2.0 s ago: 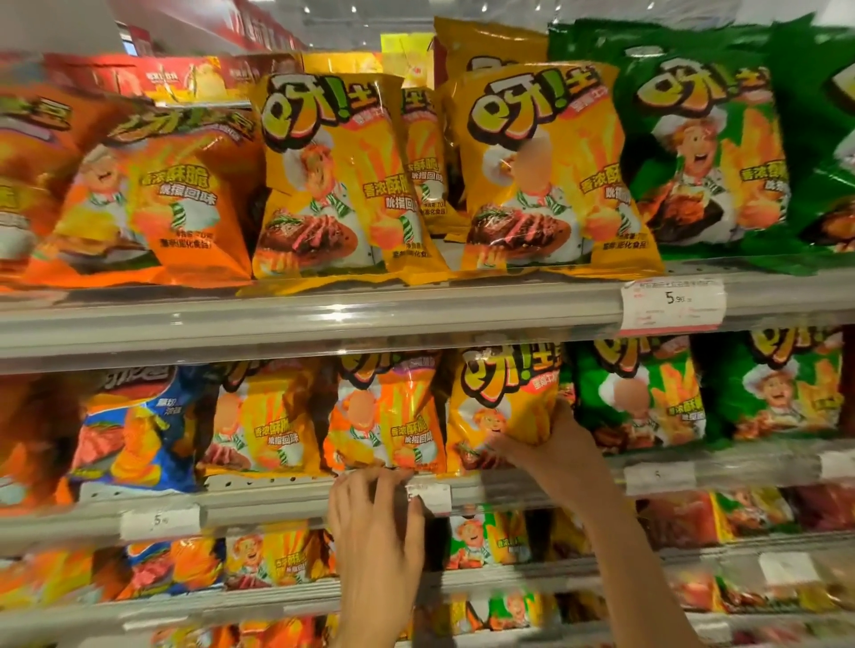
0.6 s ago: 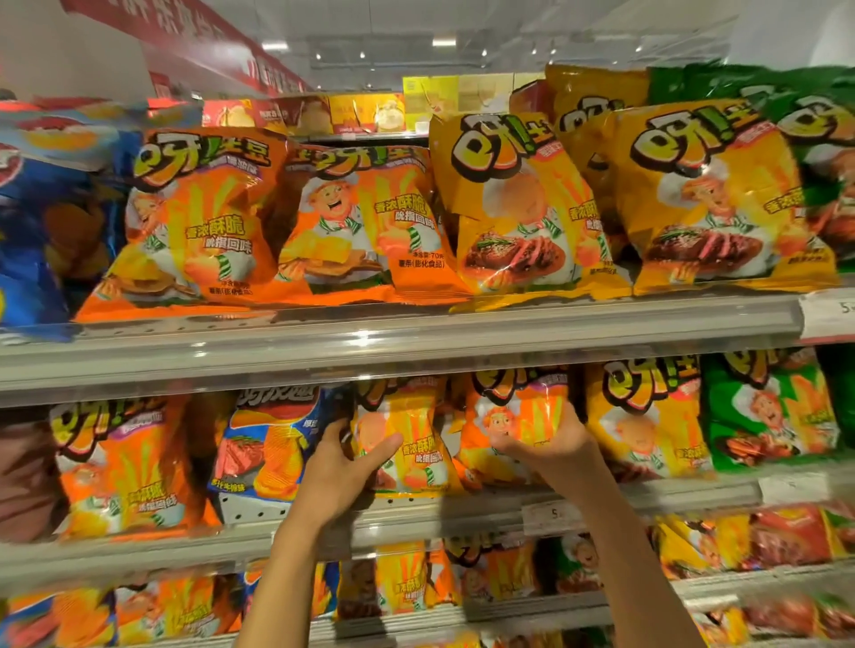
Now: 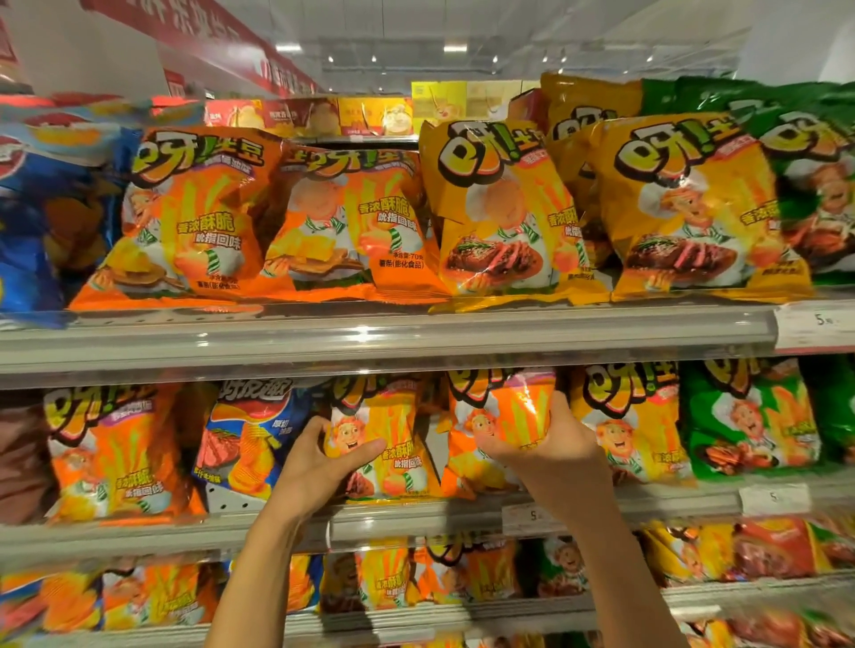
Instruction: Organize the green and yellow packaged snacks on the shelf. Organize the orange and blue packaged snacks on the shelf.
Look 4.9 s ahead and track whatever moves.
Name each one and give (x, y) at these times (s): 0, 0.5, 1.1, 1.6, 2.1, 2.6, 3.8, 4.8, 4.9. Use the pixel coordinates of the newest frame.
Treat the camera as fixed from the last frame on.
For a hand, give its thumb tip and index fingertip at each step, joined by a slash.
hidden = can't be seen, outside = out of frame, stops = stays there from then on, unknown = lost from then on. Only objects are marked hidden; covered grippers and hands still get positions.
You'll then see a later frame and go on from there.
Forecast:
yellow potato snack bag: (379, 436) (456, 431) (496, 427) (517, 426) stops
orange potato snack bag: (497, 428) (614, 443) (638, 457) (501, 462) (364, 429) (367, 432) (352, 435) stops
orange potato snack bag: (118, 452) (118, 452) (118, 452) (118, 452) (118, 452) (118, 452) (148, 449) (122, 445) (117, 445)
blue chip bag: (251, 438) (251, 438) (251, 438) (251, 438) (251, 438) (251, 438) (254, 433) (242, 438) (232, 446)
left hand: (382, 447)/(351, 440) (466, 450)/(420, 431) (513, 440)/(463, 428) (413, 470)/(414, 466) (268, 535)/(263, 515) (276, 531)/(270, 512) (66, 491)/(47, 443) (78, 477)/(62, 429) (78, 475)/(62, 428)
right hand: (474, 431)/(514, 424) (595, 483)/(629, 451) (614, 505)/(657, 450) (475, 520)/(526, 456) (328, 447)/(398, 429) (340, 462)/(389, 443) (193, 447)/(280, 409) (202, 454)/(244, 425) (191, 470)/(229, 428)

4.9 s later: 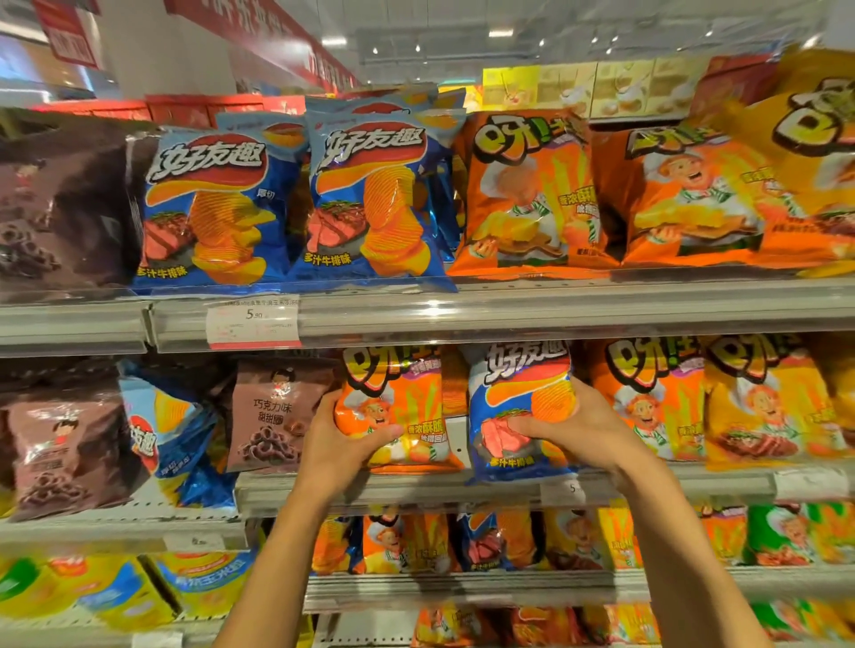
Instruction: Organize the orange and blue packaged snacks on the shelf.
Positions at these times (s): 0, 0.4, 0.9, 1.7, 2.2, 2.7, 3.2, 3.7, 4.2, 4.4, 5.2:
orange potato snack bag: (394, 408) (419, 405) (509, 401) (521, 403) (529, 405) stops
blue chip bag: (522, 408) (553, 439) (711, 438) (543, 437) (412, 407) (382, 409) (386, 408) (381, 401) stops
brown chocolate ring snack bag: (278, 414) (278, 414) (278, 414) (278, 414) (278, 414) (278, 414) (278, 414) (278, 414) (296, 414) (293, 413) (288, 411)
left hand: (402, 429)/(360, 390) (432, 427)/(389, 389) (520, 424)/(461, 385) (426, 465)/(424, 451) (344, 539)/(340, 479) (359, 530)/(341, 475) (363, 526)/(343, 470) (243, 530)/(254, 508) (129, 482)/(112, 447) (145, 475)/(133, 423) (171, 475)/(179, 449)
right hand: (508, 427)/(518, 392) (548, 491)/(549, 435) (673, 479)/(705, 440) (530, 497)/(546, 445) (385, 432)/(428, 398) (360, 430)/(401, 393) (365, 435)/(419, 400) (350, 449)/(371, 430) (242, 442)/(311, 398) (239, 439)/(302, 402) (233, 433)/(298, 397)

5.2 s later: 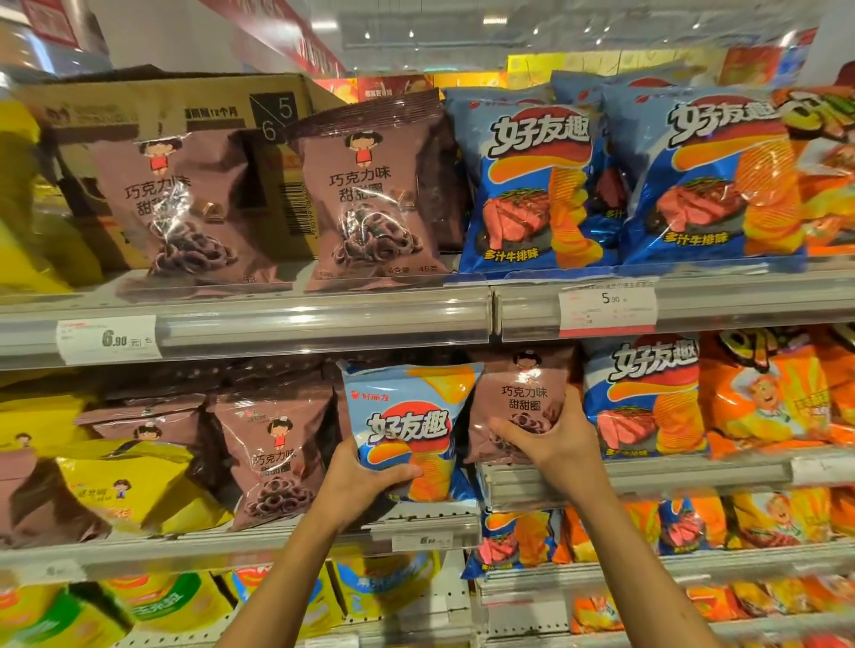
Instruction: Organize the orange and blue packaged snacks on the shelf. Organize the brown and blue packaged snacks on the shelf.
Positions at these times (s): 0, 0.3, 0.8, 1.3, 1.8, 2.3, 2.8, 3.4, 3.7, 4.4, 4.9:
blue chip bag: (407, 428) (388, 423) (486, 394) (518, 394) (533, 394) (560, 400) stops
brown chocolate ring snack bag: (521, 401) (537, 402) (668, 439) (687, 470) (679, 491) (571, 499) (426, 450) (431, 447) (429, 444) (465, 453) (465, 453)
small yellow snack bag: (138, 489) (138, 489) (138, 489) (138, 489) (138, 489) (138, 489) (138, 489) (138, 489) (138, 489) (165, 480) (164, 471)
left hand: (418, 471)/(402, 444) (411, 453)/(391, 444) (503, 397)/(471, 388) (549, 415)/(527, 425) (573, 416)/(548, 427) (477, 488)/(461, 463) (317, 613)/(301, 540) (331, 619)/(310, 537) (321, 591)/(307, 520) outside (21, 523)/(7, 479)
right hand: (492, 425)/(536, 386) (506, 423)/(557, 390) (641, 468)/(688, 426) (684, 501)/(716, 450) (695, 532)/(719, 469) (562, 550)/(604, 484) (367, 489)/(420, 448) (381, 478)/(425, 446) (380, 485)/(434, 454) (97, 538)/(198, 473) (106, 509)/(165, 464)

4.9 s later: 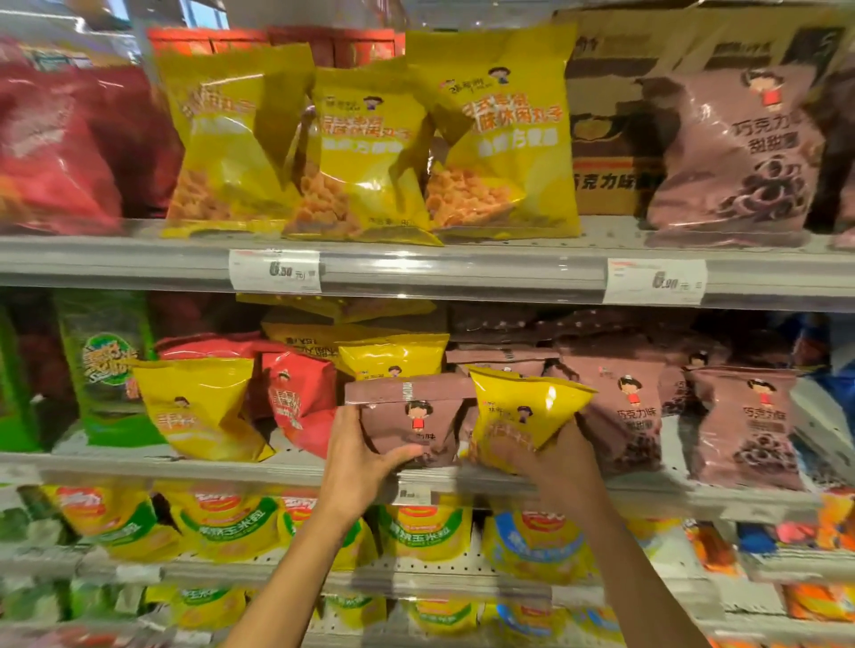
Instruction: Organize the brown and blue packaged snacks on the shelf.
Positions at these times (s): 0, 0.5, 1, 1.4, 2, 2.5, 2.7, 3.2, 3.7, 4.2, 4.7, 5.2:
brown chocolate ring snack bag: (412, 420) (449, 414) (538, 425) stops
small yellow snack bag: (524, 417) (610, 422) (643, 470) (565, 470) (417, 402) (412, 409) (413, 410) (434, 421) stops
small yellow snack bag: (200, 408) (200, 408) (200, 408) (200, 408) (200, 408) (200, 408) (200, 408) (200, 408) (200, 408) (222, 403) (199, 397) (269, 385)
red noodle snack bag: (302, 401) (302, 401) (302, 401) (302, 401) (302, 401) (302, 401) (302, 401) (302, 401) (304, 399) (326, 397) (300, 394) (340, 467)
left hand: (424, 450)/(383, 408) (452, 435)/(417, 402) (531, 447)/(508, 413) (477, 462)/(459, 445) (318, 507)/(307, 469) (330, 521)/(309, 471) (331, 520)/(310, 470) (319, 515)/(312, 466) (186, 437)/(139, 410) (215, 435)/(204, 396) (202, 431)/(190, 408) (276, 419)/(267, 397)
right hand: (493, 446)/(518, 411) (569, 445)/(601, 414) (611, 506)/(639, 462) (538, 513)/(563, 470) (380, 432)/(408, 395) (373, 430)/(407, 401) (371, 431)/(410, 403) (388, 454)/(447, 419) (272, 425)/(334, 391) (272, 418)/(332, 388) (260, 414)/(319, 394) (286, 499)/(333, 465)

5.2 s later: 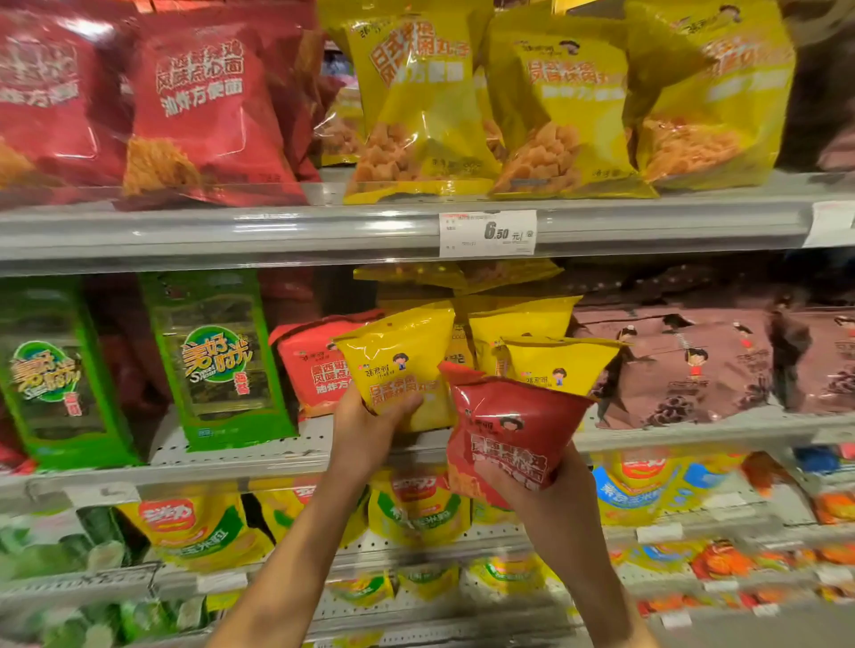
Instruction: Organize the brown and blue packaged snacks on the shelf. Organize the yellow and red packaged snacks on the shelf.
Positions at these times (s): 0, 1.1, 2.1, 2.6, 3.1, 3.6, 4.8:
small yellow snack bag: (401, 363) (426, 360) stops
red noodle snack bag: (512, 434) (392, 410) (353, 397) (362, 397) stops
green seaweed pack: (216, 361) (216, 361) (216, 361) (216, 361) (218, 361) (228, 353) (85, 417)
left hand: (418, 397)/(401, 376) (274, 464)/(272, 448) (254, 497)/(247, 459) (42, 459)/(55, 434) (28, 433)/(7, 401) outside outside
right hand: (474, 472)/(506, 433) (347, 444)/(380, 407) (321, 433)/(337, 398) (269, 435)/(286, 429) (213, 399)/(271, 364) (217, 387)/(240, 365) (67, 466)/(81, 445)

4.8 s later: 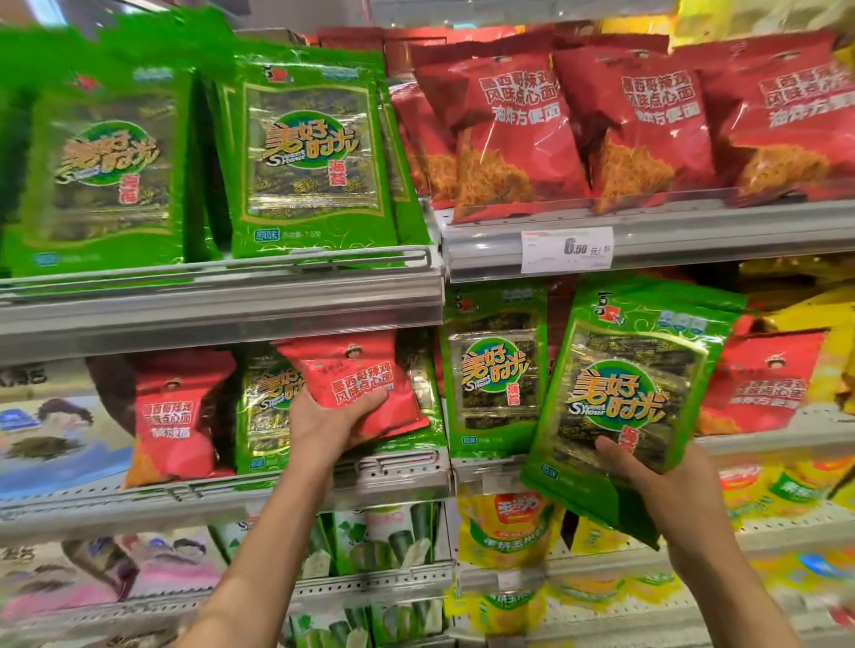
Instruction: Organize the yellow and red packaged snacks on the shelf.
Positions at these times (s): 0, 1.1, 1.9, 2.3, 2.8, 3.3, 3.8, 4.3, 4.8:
green seaweed pack: (628, 398) (387, 378) (380, 389) stops
red noodle snack bag: (354, 385) (224, 532) (283, 503) (461, 423) (628, 355) (631, 374) stops
left hand: (388, 397)/(358, 378) (244, 556)/(222, 517) (310, 526)/(280, 490) (493, 461)/(443, 415) (656, 376)/(593, 350) (642, 382)/(614, 370) (637, 441)/(623, 422) (439, 498)/(425, 468) (392, 510)/(379, 468)
right hand: (598, 445)/(606, 425) (371, 384)/(404, 369) (387, 444)/(422, 392) (583, 454)/(579, 467) (688, 429)/(683, 459) (686, 424)/(684, 466) (686, 421)/(667, 468) (507, 388)/(524, 373) (499, 370)/(514, 348)

